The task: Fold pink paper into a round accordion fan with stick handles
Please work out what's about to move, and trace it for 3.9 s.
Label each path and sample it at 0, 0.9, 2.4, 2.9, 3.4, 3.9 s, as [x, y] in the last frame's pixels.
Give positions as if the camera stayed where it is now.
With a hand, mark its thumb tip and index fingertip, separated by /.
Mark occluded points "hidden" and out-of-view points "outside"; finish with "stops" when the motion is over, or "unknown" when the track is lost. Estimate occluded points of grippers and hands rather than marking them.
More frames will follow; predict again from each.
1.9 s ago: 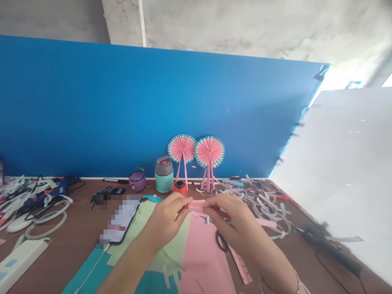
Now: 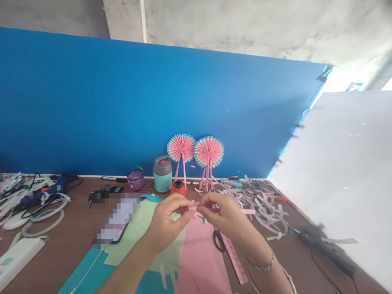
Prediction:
accordion-folded pink paper: [194, 209] [195, 201] [197, 209] [195, 201] [192, 208] [191, 200]
pink paper stick handle: [244, 211] [253, 212] hidden [235, 190] [223, 175] hidden
left hand: [192, 211]/[196, 208] [186, 207]/[191, 206] [189, 211]/[188, 191] [190, 206]/[188, 190] [188, 210]/[193, 208] [182, 203]/[184, 200]
right hand: [201, 207]/[203, 214] [205, 205]/[206, 207] [203, 216]/[198, 204] [203, 205]/[199, 201] [198, 205]/[190, 205] [203, 205]/[196, 192]

